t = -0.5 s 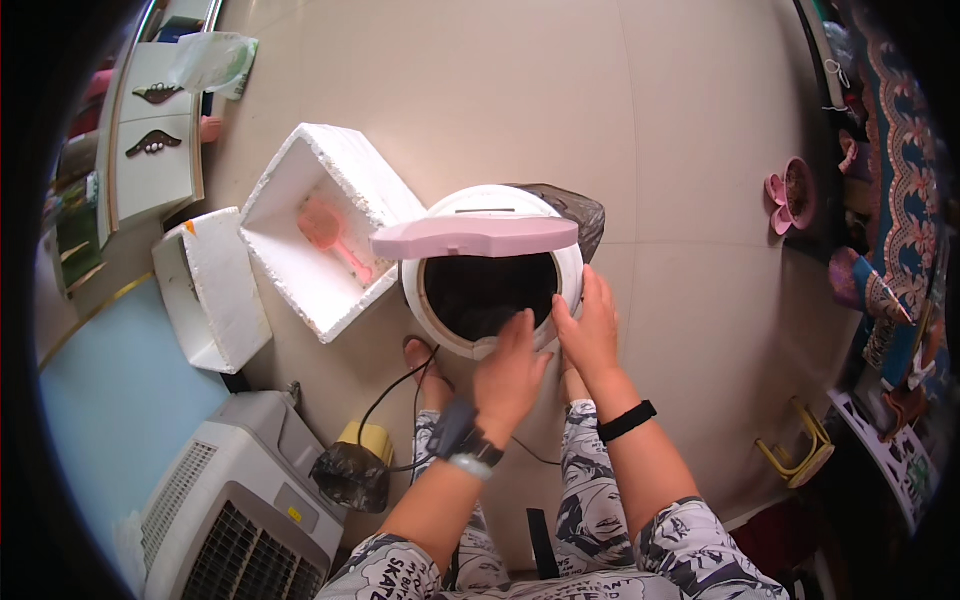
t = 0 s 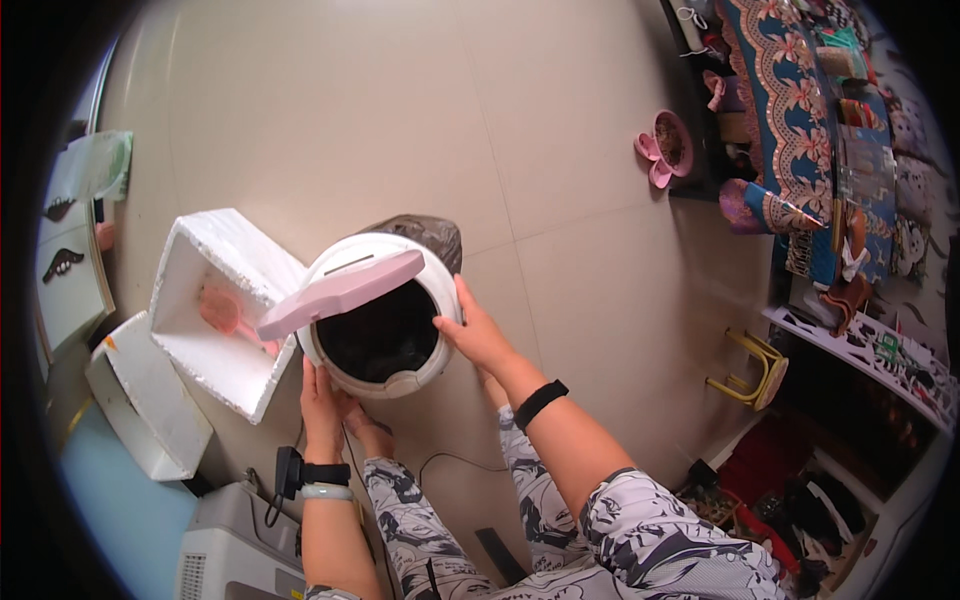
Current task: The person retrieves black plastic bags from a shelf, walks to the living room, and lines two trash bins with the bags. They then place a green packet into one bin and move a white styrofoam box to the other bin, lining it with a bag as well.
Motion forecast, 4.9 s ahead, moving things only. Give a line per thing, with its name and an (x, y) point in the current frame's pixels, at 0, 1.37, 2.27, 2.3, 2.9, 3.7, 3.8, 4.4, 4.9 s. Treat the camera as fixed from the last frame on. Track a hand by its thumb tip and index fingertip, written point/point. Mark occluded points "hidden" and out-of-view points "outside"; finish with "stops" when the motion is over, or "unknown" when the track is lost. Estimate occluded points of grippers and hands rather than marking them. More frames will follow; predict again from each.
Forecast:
pink and white lidded trash bin: (378, 318) (538, 318) stops
yellow bin with black liner: (333, 534) (333, 534) (329, 519) (327, 517) (261, 495) (158, 378) (179, 382) (153, 382) (153, 395)
pink plastic scoop: (230, 315) (230, 315) (245, 289) (245, 285) (248, 267) (136, 217) (140, 248) (242, 377) (227, 423)
wooden-handled scraper: hidden (268, 283) (268, 283) (268, 283) (286, 304) (174, 277) (175, 301) (267, 402) (235, 431)
left hand: (322, 366)/(315, 349) (375, 505)/(391, 498) (377, 527)/(374, 524) (377, 525)/(373, 522) (317, 525)/(317, 516) (220, 418)/(234, 422) (236, 417)/(248, 421) (194, 386)/(210, 372) (257, 434)/(260, 425)
right hand: (438, 323)/(457, 281) (361, 318)/(353, 301) (264, 317)/(274, 305) (267, 310)/(276, 299) (277, 292)/(291, 288) (201, 268)/(201, 257) (200, 292)/(198, 283) (284, 396)/(289, 383) (243, 428)/(251, 411)

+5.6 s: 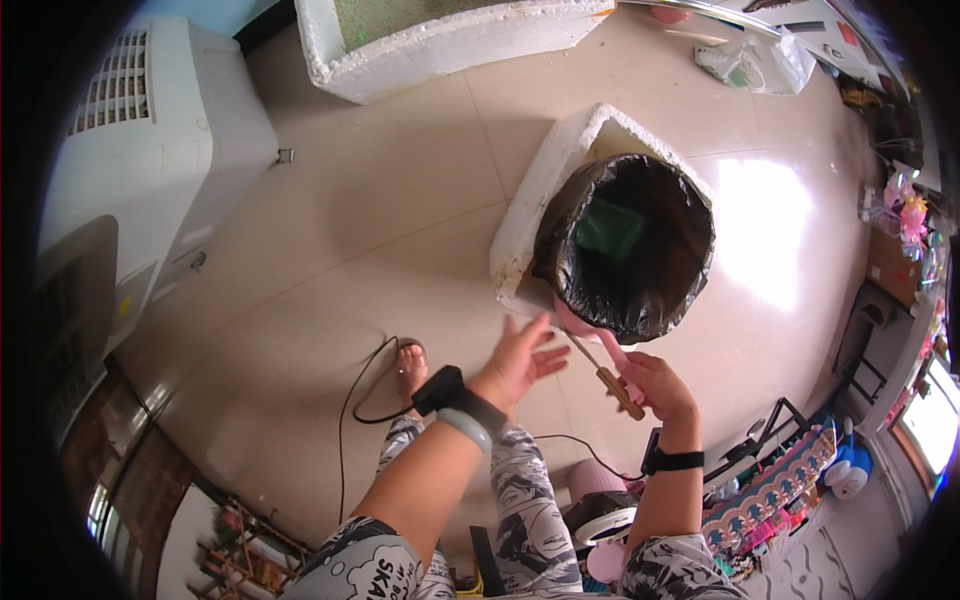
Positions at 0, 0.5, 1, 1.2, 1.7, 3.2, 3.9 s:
yellow bin with black liner: (627, 246) (627, 246) (633, 231) (595, 208) (445, 155) (379, 163) (379, 163)
white styrofoam box: (588, 217) (588, 217) (586, 223) (549, 207) (418, 181) (387, 183) (387, 183)
pink plastic scoop: (597, 333) (570, 300) (538, 281) (495, 248) (339, 157) hidden hidden
wooden-handled scraper: (606, 375) (563, 313) (524, 277) (477, 243) hidden hidden hidden
left hand: (545, 317)/(541, 315) (579, 352)/(580, 363) (522, 293)/(492, 269) (457, 243)/(434, 224) (394, 482)/(381, 453) (376, 593)/(370, 570) (299, 580)/(311, 591)
right hand: (623, 357)/(615, 365) (625, 327)/(611, 329) (638, 319)/(638, 315) (583, 311)/(581, 309) (434, 266)/(435, 266) (552, 525)/(555, 502) (510, 502)/(513, 495)

